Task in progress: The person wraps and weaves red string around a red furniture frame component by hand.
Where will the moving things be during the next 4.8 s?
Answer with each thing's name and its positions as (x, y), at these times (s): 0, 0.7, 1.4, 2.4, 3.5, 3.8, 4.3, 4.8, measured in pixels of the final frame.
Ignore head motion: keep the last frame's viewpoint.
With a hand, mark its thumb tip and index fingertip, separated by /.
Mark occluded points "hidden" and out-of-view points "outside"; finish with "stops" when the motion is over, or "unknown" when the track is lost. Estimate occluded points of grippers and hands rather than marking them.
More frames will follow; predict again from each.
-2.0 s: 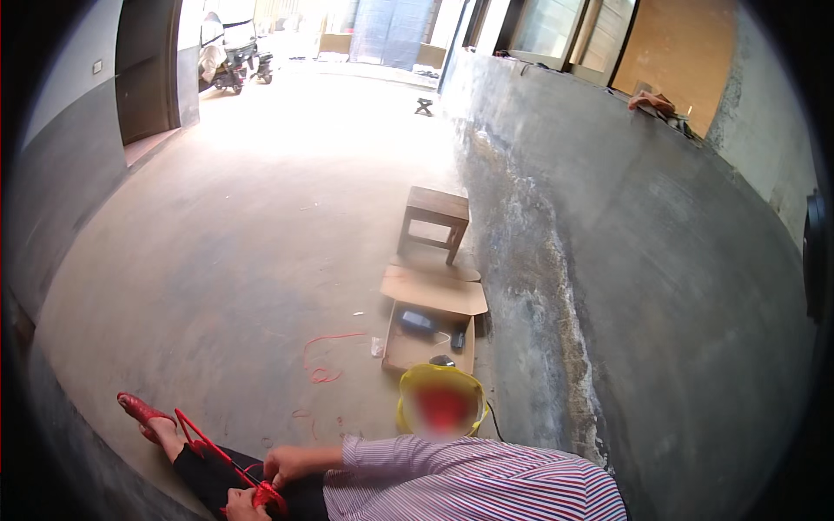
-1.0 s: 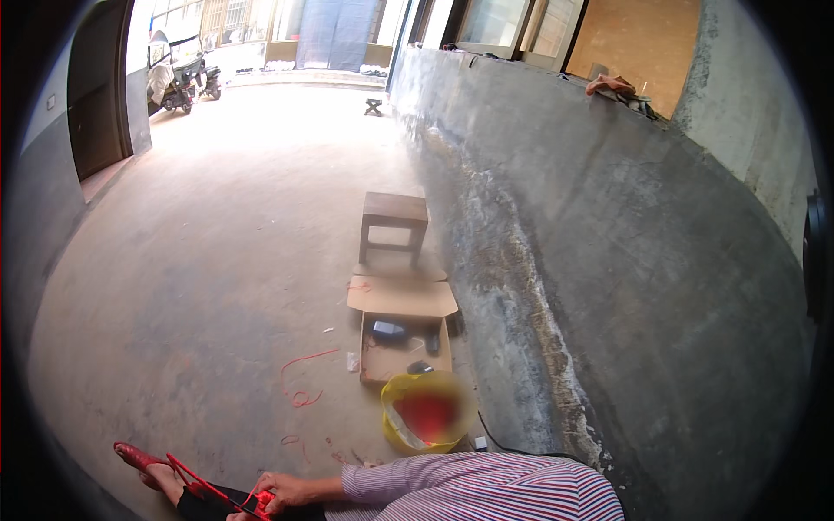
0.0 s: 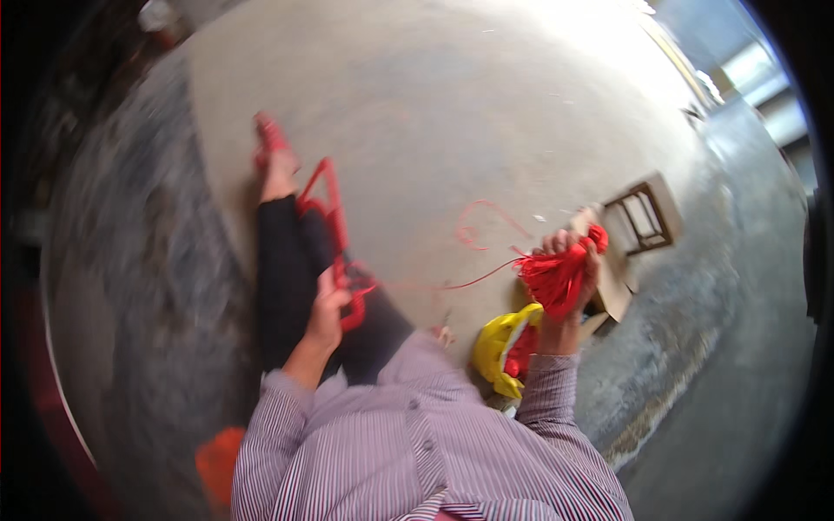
bundle of red string: (562, 271) (428, 305) (397, 281) (640, 275) (295, 298) (373, 276) (508, 369) (572, 399)
left hand: (347, 297)/(346, 258) (351, 291)/(354, 267) (331, 272)/(331, 270) (352, 264)/(343, 251) (313, 299)/(324, 286) (345, 290)/(339, 271) (353, 288)/(352, 264) (365, 284)/(356, 252)
right hand: (591, 246)/(574, 246) (424, 285)/(417, 287) (406, 290)/(397, 272) (658, 260)/(634, 268) (387, 264)/(378, 261) (379, 288)/(375, 268) (524, 339)/(500, 330) (618, 338)/(589, 343)

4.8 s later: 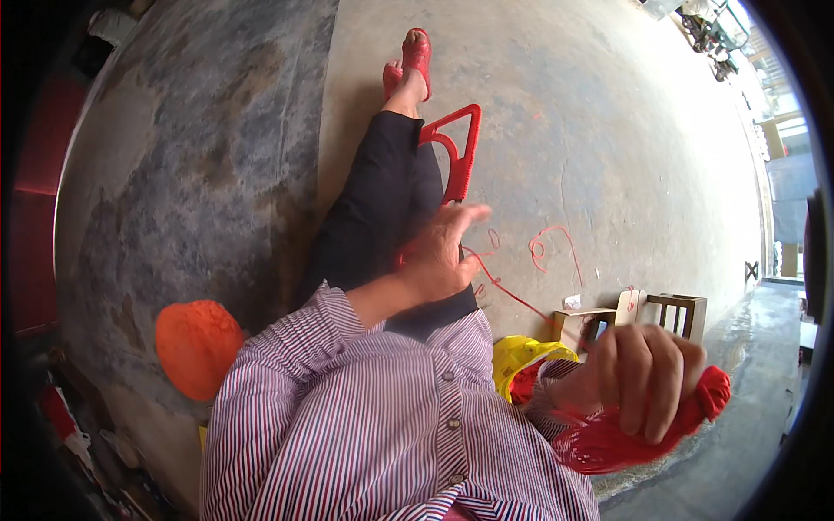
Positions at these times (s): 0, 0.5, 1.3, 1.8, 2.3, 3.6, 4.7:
red string-wrapped frame: (452, 186) (447, 185) (447, 187) (444, 187) (456, 174) (454, 206) (444, 199)
bundle of red string: (644, 430) (456, 266) (590, 274) (620, 329) (463, 259) (544, 336) (451, 289)
left hand: (463, 242)/(475, 208) (434, 219)/(425, 228) (443, 209)/(437, 208) (441, 230)/(446, 208) (459, 236)/(473, 222) (438, 259)/(445, 236) (426, 233)/(415, 241)
right hand: (698, 394)/(674, 390) (448, 245)/(448, 232) (641, 239)/(613, 217) (656, 307)/(642, 288) (504, 268)/(464, 252) (593, 322)/(556, 295) (438, 269)/(442, 254)

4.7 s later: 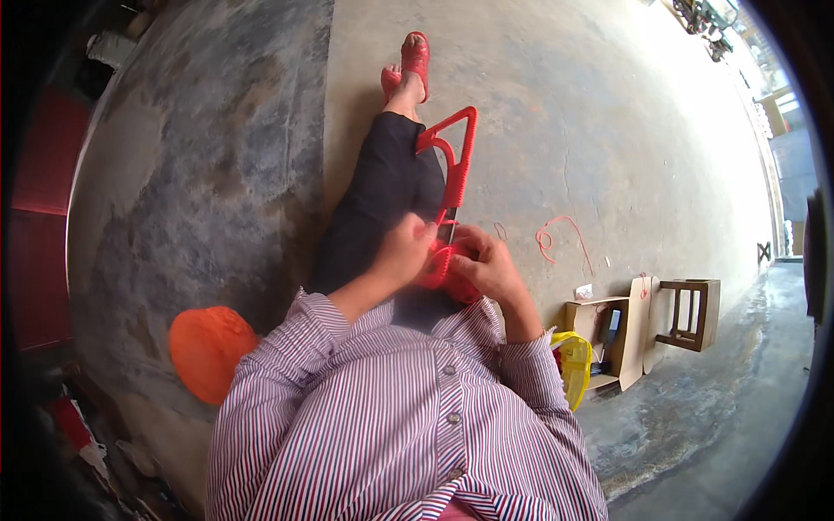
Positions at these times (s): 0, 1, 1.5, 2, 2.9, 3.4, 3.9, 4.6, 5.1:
bundle of red string: (459, 279) (613, 287) (515, 263) (512, 285) (421, 214) (518, 236) (541, 272) (539, 315) (453, 262)
left hand: (433, 225)/(423, 234) (446, 221)/(448, 232) (440, 226)/(448, 233) (443, 237)/(455, 237) (414, 195)/(422, 169) (431, 224)/(430, 200) (442, 245)/(452, 224) (444, 241)/(443, 214) (428, 224)/(422, 231)
right hand: (445, 260)/(449, 245) (625, 288)/(623, 261) (516, 260)/(509, 241) (506, 288)/(504, 287) (512, 228)/(490, 226) (535, 246)/(541, 212) (549, 257)/(548, 227) (546, 308)/(538, 302) (452, 264)/(449, 244)

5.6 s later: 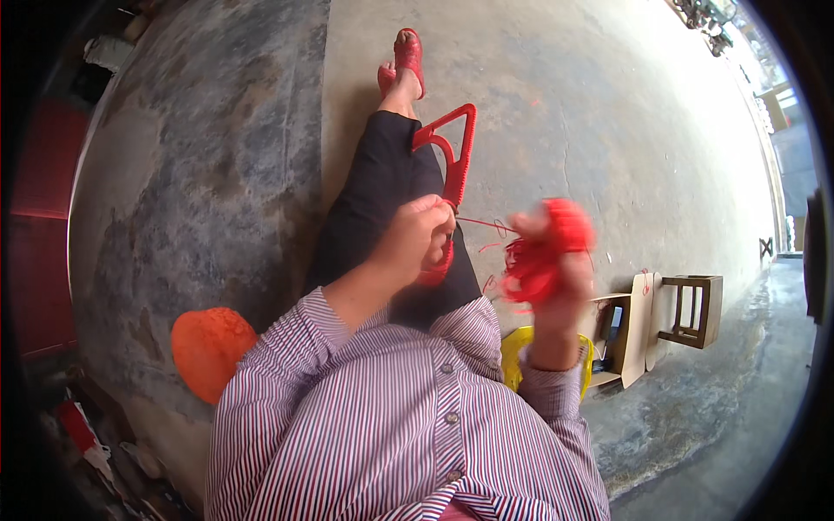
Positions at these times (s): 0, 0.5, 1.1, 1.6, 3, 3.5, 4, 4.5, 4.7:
red string-wrapped frame: (451, 188) (450, 191) (454, 169) (450, 189) (451, 183) (447, 189) stops
bundle of red string: (545, 254) (696, 360) (451, 252) (465, 241) (563, 325) (453, 266) (465, 236) (647, 308) (640, 333)
left hand: (445, 210)/(448, 219) (446, 224)/(447, 208) (448, 232)/(459, 207) (431, 242)/(437, 230) (457, 223)/(456, 206) (424, 210)/(424, 216) (435, 204)/(438, 206) (439, 208)/(440, 201) (444, 223)/(445, 206)
right hand: (570, 251)/(552, 211) (725, 346)/(714, 325) (502, 261)/(467, 259) (461, 253)/(466, 229) (569, 323)/(545, 290) (448, 255)/(446, 227) (457, 256)/(459, 222) (686, 273)/(660, 266) (675, 298)/(653, 284)

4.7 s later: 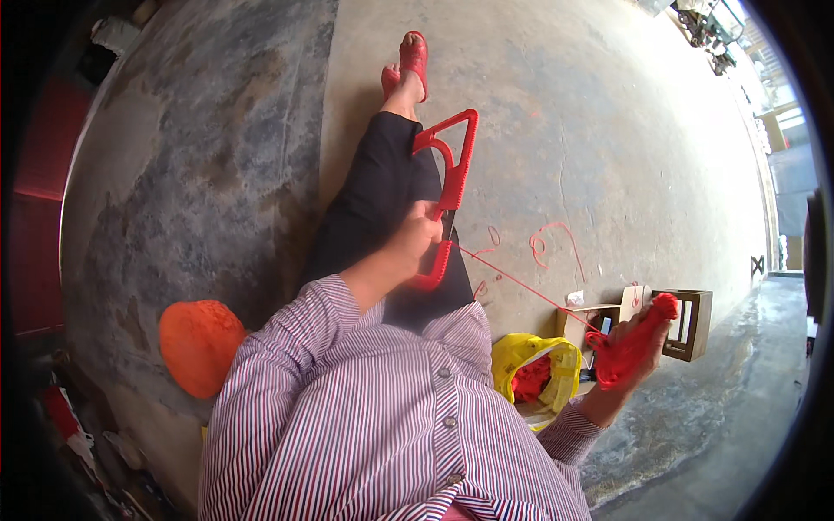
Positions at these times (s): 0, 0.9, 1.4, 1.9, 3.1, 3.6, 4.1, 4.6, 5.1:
bundle of red string: (631, 344) (387, 225) (508, 217) (577, 284) (456, 276) (621, 254) (602, 271) (509, 252) (532, 262)
left hand: (441, 227)/(442, 210) (415, 240)/(436, 227) (428, 227)/(435, 208) (441, 243)/(451, 224) (430, 224)/(423, 236) (443, 204)/(445, 213) (449, 218)/(446, 220) (443, 218)/(443, 206) (447, 227)/(440, 201)
right hand: (666, 311)/(645, 296) (468, 249)/(468, 230) (523, 232)/(526, 214) (590, 252)/(578, 237) (444, 257)/(445, 240) (640, 257)/(629, 217) (610, 272)/(609, 245) (507, 255)/(496, 235) (539, 255)/(527, 244)

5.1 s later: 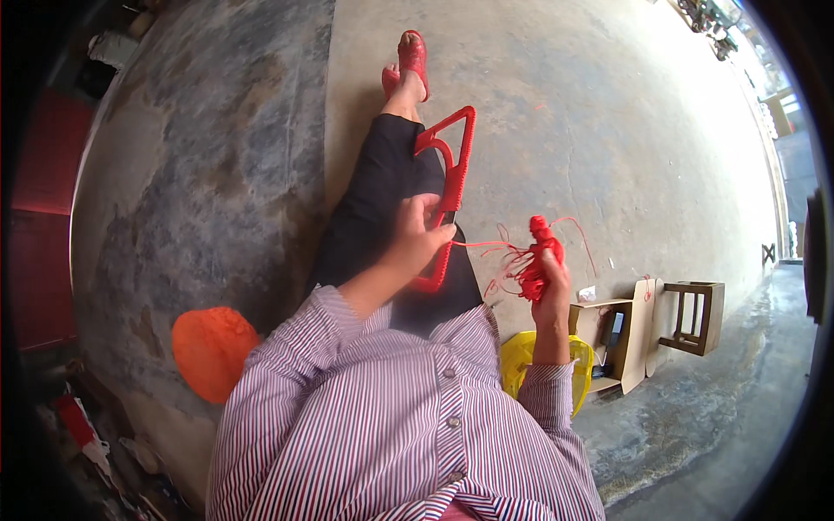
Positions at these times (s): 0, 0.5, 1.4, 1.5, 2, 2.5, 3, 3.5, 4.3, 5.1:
bundle of red string: (538, 260) (424, 198) (640, 303) (614, 299) (545, 292) (566, 350) (449, 274) (657, 261) (488, 282) (442, 259)
left hand: (450, 227)/(443, 202) (421, 182)/(433, 161) (447, 237)/(458, 222) (447, 239)/(458, 224) (446, 241)/(456, 226) (472, 232)/(471, 210) (419, 216)/(415, 220) (439, 207)/(444, 212) (492, 283)/(504, 261) (433, 247)/(434, 237)
right hand: (545, 253)/(534, 242) (521, 231)/(493, 226) (661, 296)/(664, 273) (632, 286)/(634, 259) (549, 287)/(534, 282) (597, 355)/(570, 318) (444, 258)/(445, 236) (670, 277)/(659, 247) (485, 297)/(449, 282) (454, 265)/(456, 251)

